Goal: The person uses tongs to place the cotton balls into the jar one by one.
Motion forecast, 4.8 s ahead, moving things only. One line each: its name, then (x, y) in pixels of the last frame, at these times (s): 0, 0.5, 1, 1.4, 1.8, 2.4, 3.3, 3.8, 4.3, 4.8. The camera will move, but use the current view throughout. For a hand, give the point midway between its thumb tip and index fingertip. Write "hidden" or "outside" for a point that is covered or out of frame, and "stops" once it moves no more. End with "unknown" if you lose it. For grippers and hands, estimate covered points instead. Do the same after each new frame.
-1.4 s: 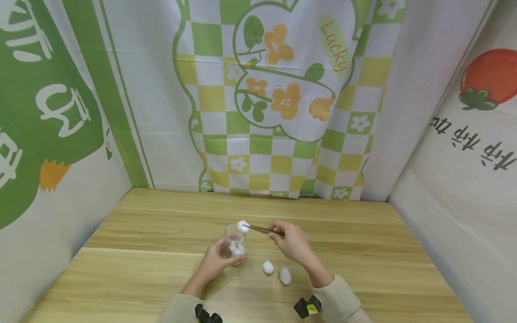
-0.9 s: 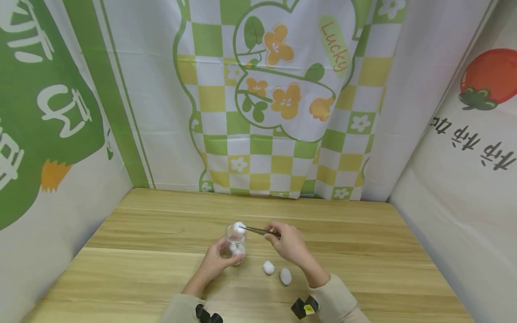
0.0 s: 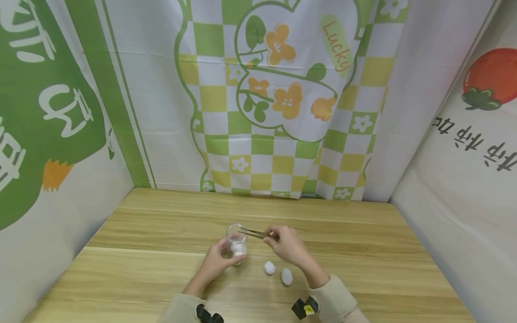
metal tweezers: (258, 234) (260, 233) (264, 234) (268, 236) (272, 239) (274, 245) (279, 254) (287, 256) (293, 261) (301, 263)
right hand: (257, 237) (259, 236) (263, 236) (267, 238) (269, 242) (271, 247) (277, 255) (283, 255) (289, 260) (296, 262)

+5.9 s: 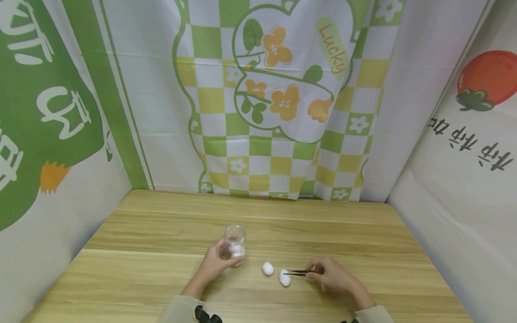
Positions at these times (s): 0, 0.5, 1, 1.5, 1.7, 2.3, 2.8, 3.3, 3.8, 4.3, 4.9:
metal tweezers: (302, 273) (301, 278) (301, 277) (301, 272) (300, 271) (297, 264) (295, 260) (291, 255) (287, 247) (285, 241) (281, 237)
white cotton ball: (284, 277) (283, 281) (283, 280) (283, 275) (283, 274) (279, 266) (276, 261) (273, 254) (268, 246) (266, 240) (263, 235)
right hand: (297, 271) (296, 276) (296, 276) (295, 271) (295, 270) (292, 265) (289, 259) (286, 255) (282, 248) (280, 243) (276, 239)

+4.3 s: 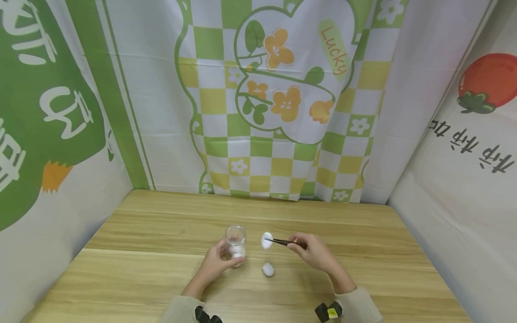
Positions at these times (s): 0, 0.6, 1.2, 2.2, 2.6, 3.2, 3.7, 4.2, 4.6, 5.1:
metal tweezers: (285, 242) (282, 238) (275, 236) (263, 232) (259, 232) (256, 237) (261, 236) (265, 238) (268, 240) (273, 248)
white cotton ball: (267, 240) (263, 236) (257, 231) (244, 228) (241, 228) (238, 234) hidden hidden hidden hidden
right hand: (280, 244) (277, 240) (270, 238) (257, 233) (254, 233) (252, 237) (257, 236) (260, 237) (263, 239) (268, 247)

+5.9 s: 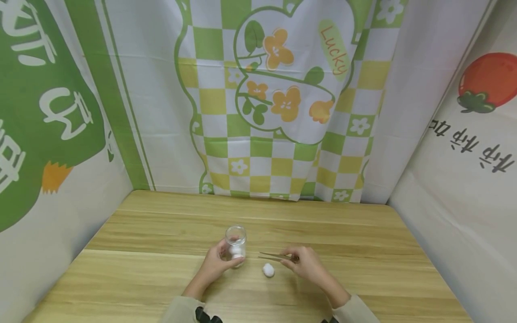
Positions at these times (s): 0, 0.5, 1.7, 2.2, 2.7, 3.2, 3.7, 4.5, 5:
metal tweezers: (278, 257) (281, 262) (284, 267) (283, 269) (283, 268) (283, 267) (282, 263) (280, 255) (278, 250)
white cotton ball: (268, 270) (268, 270) (268, 270) (267, 271) (268, 270) (268, 269) (266, 264) (264, 255) (261, 249)
right hand: (274, 256) (277, 262) (280, 266) (278, 270) (279, 268) (278, 268) (277, 264) (276, 255) (274, 251)

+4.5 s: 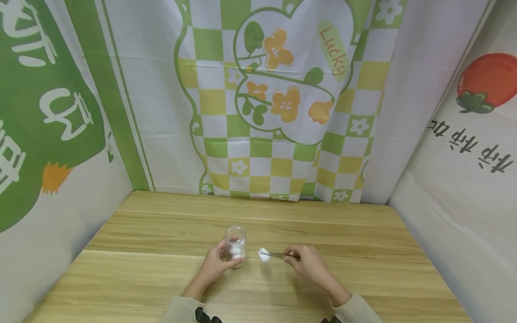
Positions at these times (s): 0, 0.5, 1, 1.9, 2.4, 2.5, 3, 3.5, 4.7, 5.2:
metal tweezers: (279, 255) (277, 250) (276, 244) (268, 236) (263, 233) (262, 233) (257, 233) (255, 234) (261, 234) (270, 236)
white cotton ball: (264, 255) (261, 249) (259, 243) (251, 233) (245, 231) (244, 231) (240, 231) (237, 232) hidden hidden
right hand: (275, 255) (274, 251) (272, 245) (264, 237) (259, 235) (258, 235) (254, 235) (251, 236) (258, 235) (266, 237)

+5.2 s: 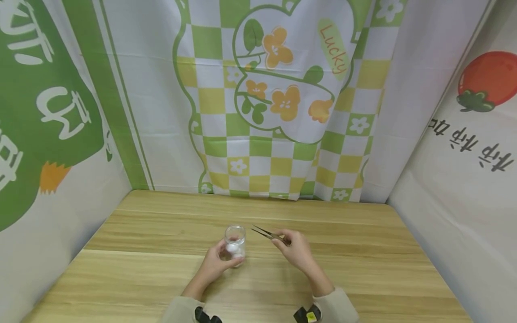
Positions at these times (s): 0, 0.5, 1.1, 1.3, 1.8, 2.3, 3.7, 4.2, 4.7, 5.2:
metal tweezers: (270, 235) (275, 239) (277, 242) (279, 242) (282, 244) (285, 248) (289, 258) (288, 262) stops
right hand: (265, 236) (270, 241) (272, 241) (274, 240) (276, 246) (276, 246) (281, 254) (280, 256) stops

